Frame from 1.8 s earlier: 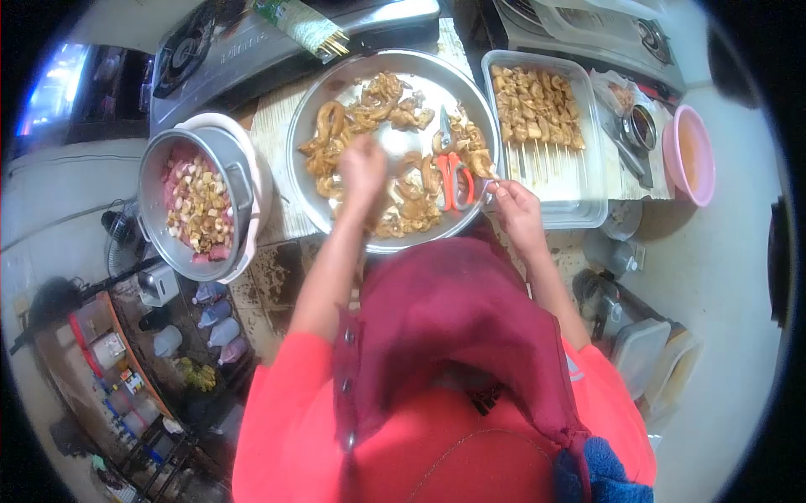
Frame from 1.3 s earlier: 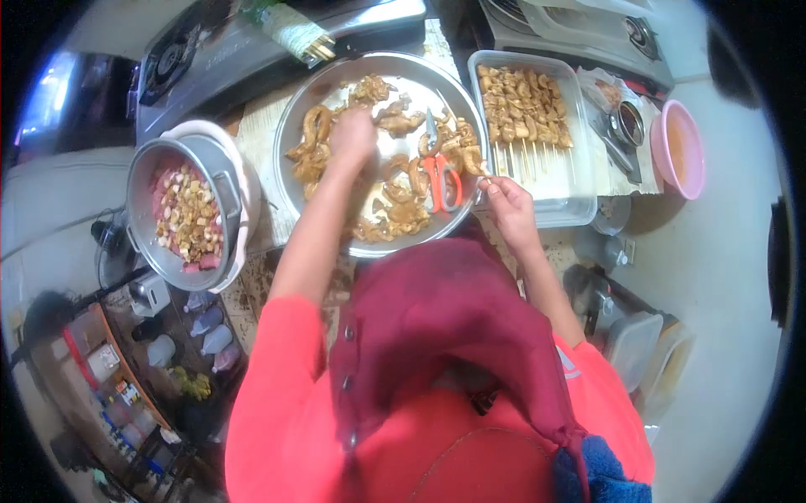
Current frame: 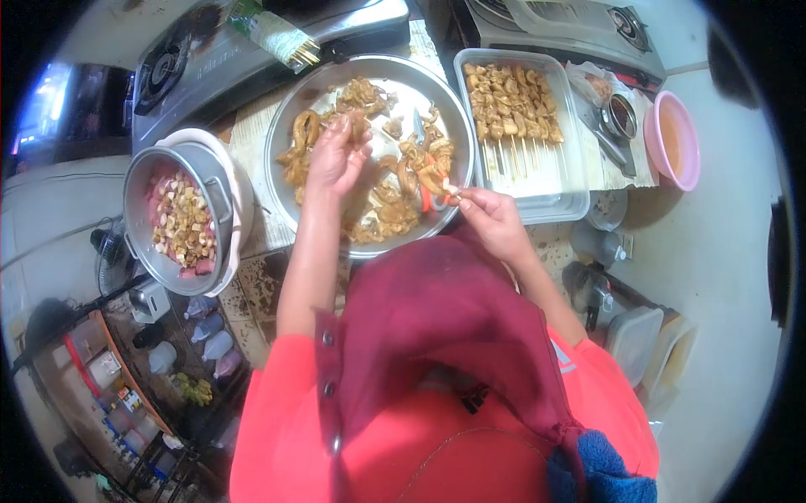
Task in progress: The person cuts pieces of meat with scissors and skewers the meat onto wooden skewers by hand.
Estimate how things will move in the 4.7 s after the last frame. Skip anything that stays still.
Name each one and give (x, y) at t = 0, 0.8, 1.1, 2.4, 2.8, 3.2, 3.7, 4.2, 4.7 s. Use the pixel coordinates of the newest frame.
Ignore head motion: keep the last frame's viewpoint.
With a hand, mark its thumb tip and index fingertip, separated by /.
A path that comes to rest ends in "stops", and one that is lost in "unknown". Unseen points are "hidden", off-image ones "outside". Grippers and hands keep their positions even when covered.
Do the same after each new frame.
wooden skewer threaded with meat: (422, 170) (419, 174) (419, 175) (390, 192) (331, 267) (289, 281) (324, 226) (448, 136) (440, 140)
small piece of marinated meat: (355, 123) (354, 123) (357, 126) (305, 181) (263, 251) (238, 251) (283, 201) (431, 101) (427, 110)
left hand: (349, 120)/(356, 116) (356, 124)/(360, 117) (359, 126)/(364, 121) (294, 171)/(305, 172) (239, 256)/(244, 244) (214, 248)/(223, 240) (255, 196)/(266, 184) (385, 143)/(379, 128) (330, 159)/(326, 161)
right hand: (462, 203)/(448, 193) (460, 204)/(449, 199) (462, 203)/(449, 200) (442, 212)/(433, 211) (367, 268)/(383, 277) (314, 294)/(319, 295) (365, 253)/(361, 250) (481, 176)/(467, 175) (472, 182)/(460, 181)

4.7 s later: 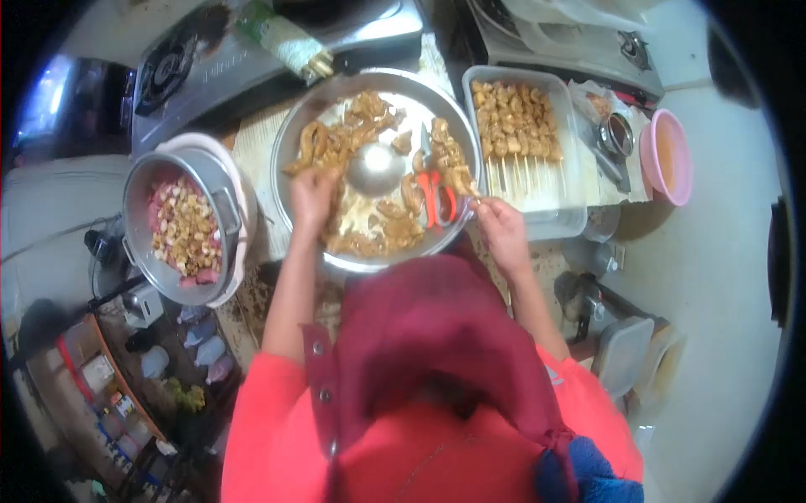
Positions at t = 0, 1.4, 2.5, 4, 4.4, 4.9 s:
wooden skewer threaded with meat: (452, 161) (422, 188) (434, 179) (412, 199) (410, 199) (404, 203)
small piece of marinated meat: (441, 131) (404, 159) (410, 151) (388, 170) (384, 174) (383, 185)
left hand: (340, 174)/(335, 174) (331, 162)/(327, 160) (325, 205)/(320, 195) (347, 145)/(340, 141) (353, 153)/(346, 146) (356, 155)/(349, 145)
right hand: (481, 203)/(470, 201) (456, 222)/(444, 220) (466, 216)/(454, 213) (456, 232)/(444, 226) (452, 233)/(441, 230) (446, 238)/(437, 234)

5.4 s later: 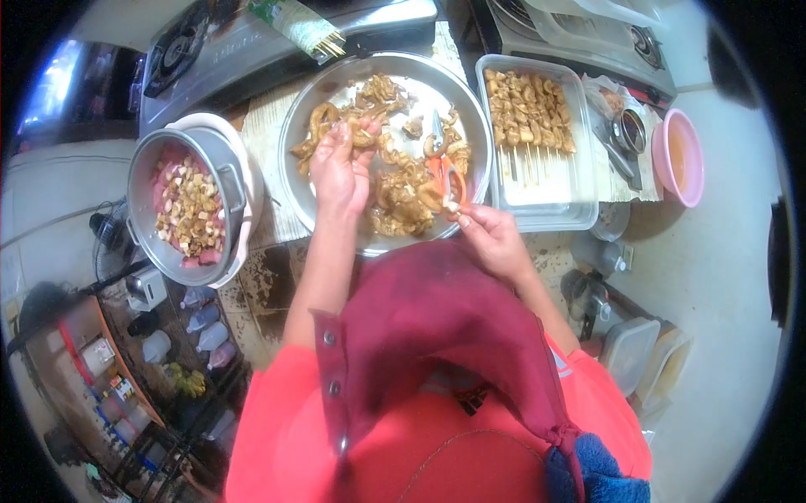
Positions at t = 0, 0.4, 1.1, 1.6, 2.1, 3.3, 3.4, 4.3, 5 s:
wooden skewer threaded with meat: (418, 180) (420, 178) (413, 175) (416, 170) (420, 164) (397, 169) (404, 167) (447, 155) (460, 150)
small piece of marinated meat: (394, 157) (394, 154) (390, 150) (401, 146) (402, 149) (391, 164) (399, 162) (440, 140) (456, 137)
strip of marinated meat: (360, 133) (360, 134) (355, 125) (369, 113) (344, 126) (344, 133) (370, 131) (433, 118) (448, 116)
left hand: (344, 129)/(350, 122) (346, 124)/(350, 119) (344, 114)/(353, 109) (354, 98)/(366, 91) (329, 112)/(340, 109) (331, 125)/(341, 113) (365, 123)/(373, 110) (372, 173)/(377, 171) (369, 200)/(369, 195)
right hand: (463, 218)/(452, 213) (465, 216)/(453, 209) (454, 211)/(442, 205) (449, 208)/(437, 202) (452, 202)/(444, 196) (428, 196)/(413, 193) (430, 203)/(416, 196) (474, 202)/(463, 197) (488, 201)/(478, 193)

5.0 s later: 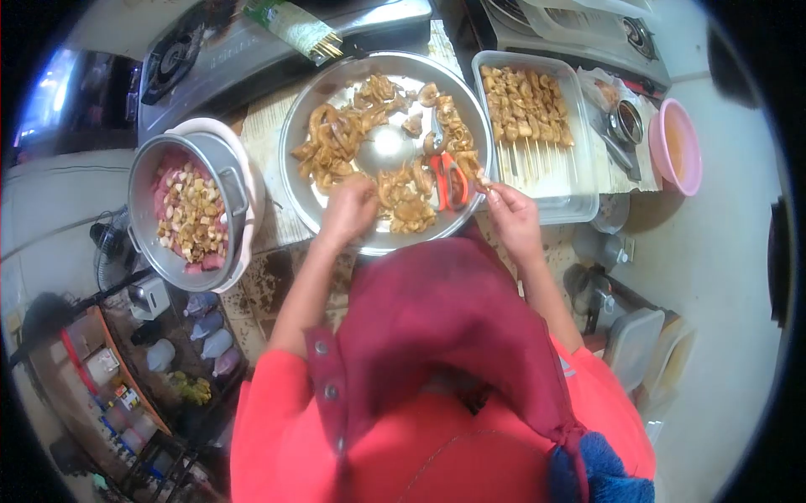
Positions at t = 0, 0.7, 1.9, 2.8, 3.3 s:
wooden skewer threaded with meat: (461, 146) (463, 152) (425, 179) (418, 179) (511, 120)
small piece of marinated meat: (456, 133) (457, 140) (412, 172) (406, 170) (508, 109)
strip of marinated meat: (447, 112) (447, 119) (397, 160) (392, 161) (503, 95)
chunk of marinated meat: hidden hidden (372, 150) (374, 144) (496, 81)
left hand: (371, 199)/(371, 194) (415, 226)/(413, 218) (357, 144)/(364, 138) (360, 136)/(363, 129) (415, 130)/(401, 115)
right hand: (490, 196)/(480, 188) (496, 201)/(484, 193) (478, 215)/(468, 212) (469, 208)/(462, 209) (527, 178)/(515, 174)

